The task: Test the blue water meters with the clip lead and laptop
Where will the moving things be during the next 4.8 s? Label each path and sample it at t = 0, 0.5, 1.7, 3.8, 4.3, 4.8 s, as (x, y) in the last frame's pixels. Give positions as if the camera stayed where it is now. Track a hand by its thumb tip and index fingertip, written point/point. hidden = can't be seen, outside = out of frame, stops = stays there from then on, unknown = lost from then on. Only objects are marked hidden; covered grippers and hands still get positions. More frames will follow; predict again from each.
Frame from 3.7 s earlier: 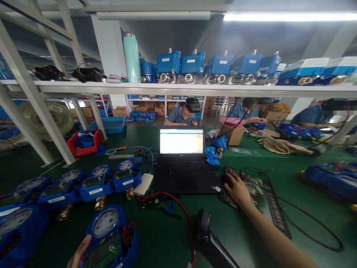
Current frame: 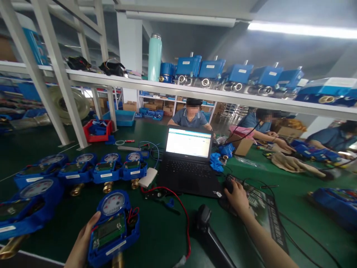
left hand: (100, 210)/(104, 214) (107, 205)/(103, 203) (102, 208)/(102, 210) unknown

